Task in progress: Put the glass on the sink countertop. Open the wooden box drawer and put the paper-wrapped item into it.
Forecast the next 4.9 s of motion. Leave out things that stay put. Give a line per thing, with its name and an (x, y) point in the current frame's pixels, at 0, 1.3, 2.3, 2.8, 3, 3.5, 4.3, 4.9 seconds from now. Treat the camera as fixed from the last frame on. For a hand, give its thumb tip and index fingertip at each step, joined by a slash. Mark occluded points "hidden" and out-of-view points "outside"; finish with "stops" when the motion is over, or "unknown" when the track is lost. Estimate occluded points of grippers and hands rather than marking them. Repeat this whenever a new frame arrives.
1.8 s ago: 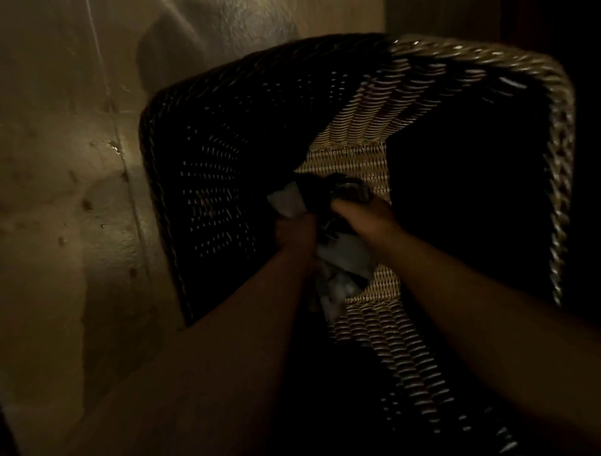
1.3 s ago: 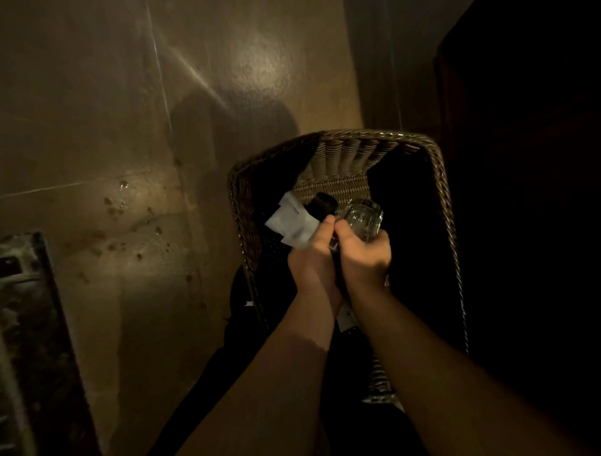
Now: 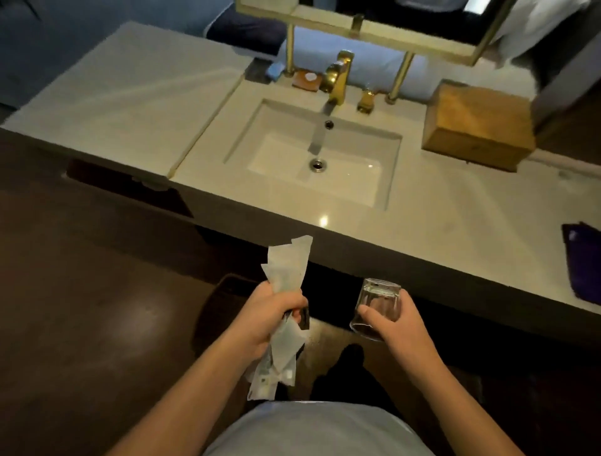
clear drinking glass: (377, 308) outside (598, 177) (596, 173) (593, 174) (589, 176) outside outside
bunch of white wrapped toiletries: (282, 315) (538, 219) (553, 191) (543, 195) (539, 196) (523, 193) (548, 145) (510, 119)
left hand: (303, 306)/(299, 302) (561, 218)/(560, 222) (565, 185)/(565, 183) (553, 189)/(554, 188) (550, 190)/(550, 190) (530, 191)/(536, 190) (582, 134)/(557, 136) (487, 157)/(481, 164)
right hand: (357, 307)/(370, 287) (587, 256)/outside (582, 178)/outside (583, 170)/(600, 166) (576, 173)/(600, 166) (570, 177)/(599, 168) (531, 151)/(524, 148) (508, 129)/(515, 120)

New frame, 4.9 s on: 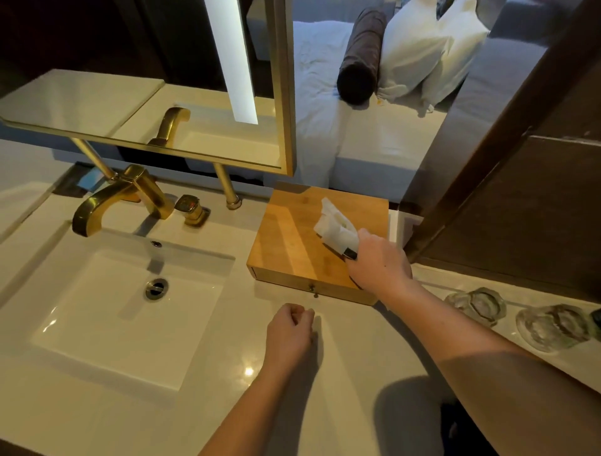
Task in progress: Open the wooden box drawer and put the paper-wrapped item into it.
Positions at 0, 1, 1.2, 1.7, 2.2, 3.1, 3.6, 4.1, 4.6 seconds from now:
bunch of white wrapped toiletries: (347, 240) (342, 242) (342, 241) (341, 240) (341, 240) (340, 240) (340, 239) (341, 241) (331, 250)
wooden box drawer: (312, 286) (309, 299) (308, 311) (306, 335) (300, 346) (297, 346) (298, 335) stops
left hand: (311, 308)/(310, 312) (309, 312)/(318, 320) (305, 335)/(315, 340) (294, 386)/(310, 401) (282, 415)/(302, 429) (284, 398)/(296, 412) (277, 370)/(293, 395) (287, 377)/(302, 392) (269, 368)/(262, 377)
right hand: (345, 255)/(356, 240) (340, 260)/(356, 237) (341, 260)/(356, 238) (342, 261)/(358, 240) (343, 261)/(358, 240) (342, 261)/(358, 240) (343, 261)/(358, 239) (343, 261)/(356, 239) (332, 271)/(344, 255)

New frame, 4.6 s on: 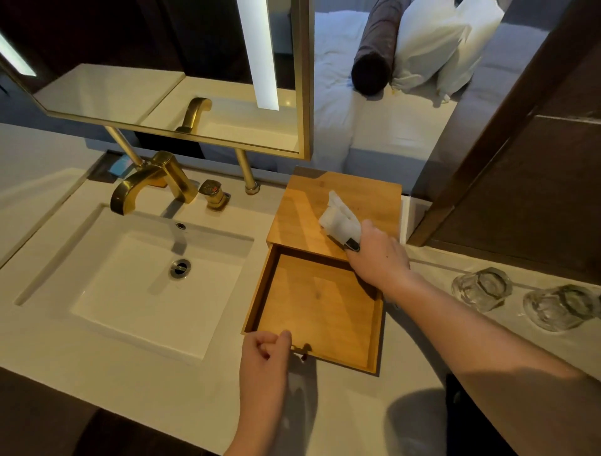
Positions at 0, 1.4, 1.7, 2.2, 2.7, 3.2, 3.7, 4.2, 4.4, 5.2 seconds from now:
bunch of white wrapped toiletries: (346, 229) (295, 345) (286, 339) (261, 343) (251, 341) (246, 334) (256, 349) (259, 357) (266, 362) (269, 357)
slim wrapped toiletry packet: hidden (309, 319) (314, 335) (319, 298) (322, 284) (322, 269) (326, 267) (321, 269) stops
left hand: (288, 330)/(282, 339) (319, 340)/(315, 320) (314, 332)/(299, 304) (281, 324)/(274, 318) (269, 324)/(265, 319) (266, 322)/(264, 318) (274, 333)/(273, 325) (279, 339)/(292, 344) (283, 345)/(296, 336) (283, 345)/(293, 325)
right hand: (346, 248)/(358, 234) (317, 327)/(308, 335) (321, 329)/(322, 339) (320, 302)/(318, 289) (305, 305)/(313, 275) (313, 290)/(315, 261) (305, 288)/(315, 259) (274, 316)/(271, 321) (282, 327)/(278, 336) (281, 332)/(282, 326)

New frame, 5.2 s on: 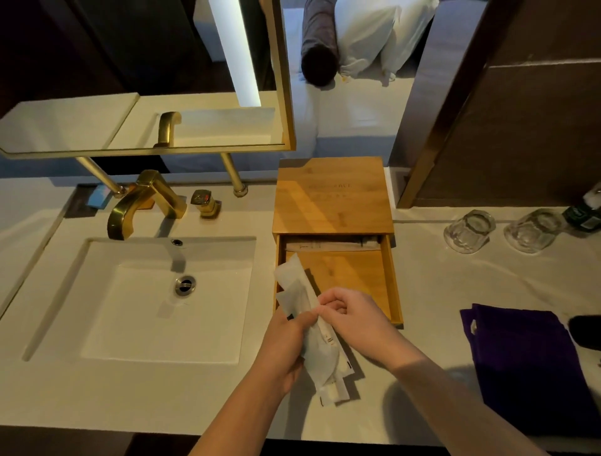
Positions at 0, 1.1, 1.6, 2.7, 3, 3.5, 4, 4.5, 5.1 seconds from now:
bunch of white wrapped toiletries: (310, 329) (289, 344) (285, 346) (308, 329) (304, 326) (283, 339) (282, 336) (285, 333) (305, 343)
slim wrapped toiletry packet: (326, 329) (326, 263) (329, 256) stops
wrapped toothbrush packet, teal detail: hidden hidden hidden (326, 305) (327, 304) (326, 277) (329, 277) (329, 268) (325, 269)
left hand: (321, 314)/(323, 295) (299, 334)/(304, 329) (293, 337)/(297, 325) (317, 316)/(317, 299) (312, 309)/(316, 298) (293, 324)/(299, 319) (293, 324)/(299, 324) (294, 320)/(302, 322) (319, 317)/(330, 313)
right hand: (314, 304)/(312, 300) (331, 267)/(331, 265) (334, 268)/(327, 258) (330, 290)/(328, 301) (324, 289)/(324, 298) (322, 274)/(318, 260) (327, 279)/(327, 266) (324, 272)/(325, 256) (318, 293)/(315, 304)

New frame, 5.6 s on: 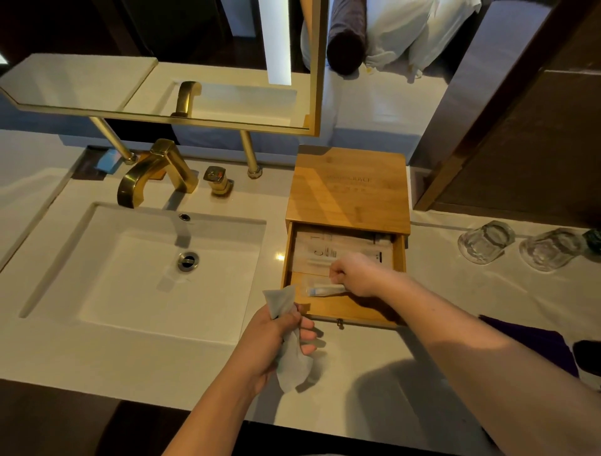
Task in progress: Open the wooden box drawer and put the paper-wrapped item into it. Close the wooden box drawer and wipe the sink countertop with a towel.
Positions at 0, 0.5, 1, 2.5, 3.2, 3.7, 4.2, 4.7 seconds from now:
bunch of white wrapped toiletries: (289, 338) (288, 339) (298, 325) (332, 300) (334, 295) stops
left hand: (302, 315)/(307, 312) (303, 318)/(306, 313) (307, 306)/(314, 291) (299, 283)/(297, 279) (339, 296)/(328, 276) (314, 216)/(314, 195) (323, 204)/(313, 178) (320, 203)/(314, 179)
right hand: (334, 279)/(330, 282) (324, 267)/(321, 270) (293, 297)/(295, 305) (358, 298)/(355, 289) (341, 290)/(339, 273) (338, 331)/(344, 341) (320, 354)/(325, 326) (333, 328)/(330, 319)

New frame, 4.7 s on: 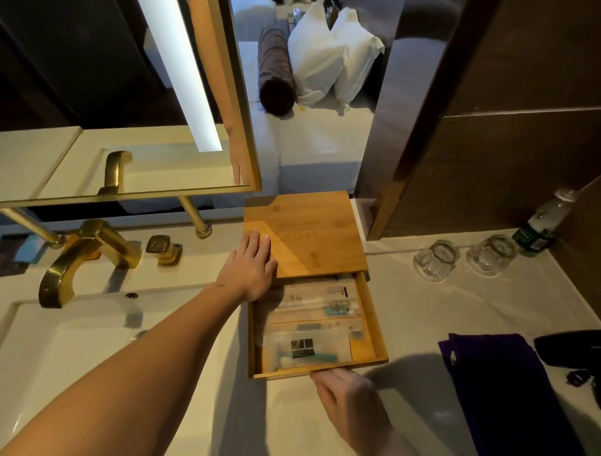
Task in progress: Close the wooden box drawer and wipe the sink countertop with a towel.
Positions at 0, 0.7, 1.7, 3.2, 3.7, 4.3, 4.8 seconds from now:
wooden box drawer: (315, 325) (310, 302) (312, 282) (306, 285) stops
purple towel: (502, 395) (502, 395) (502, 395) (506, 394) (437, 454) outside (302, 403)
left hand: (275, 256)/(264, 232) (270, 259)/(264, 233) (272, 258)/(263, 232) outside/(216, 438) outside/(219, 438) outside/(198, 435) outside/(199, 430)
right hand: (312, 391)/(307, 381) (307, 328)/(308, 334) (301, 288)/(303, 294) (469, 397)/(474, 378) (423, 428)/(418, 418) (284, 451)/(277, 426) (264, 415)/(263, 371)

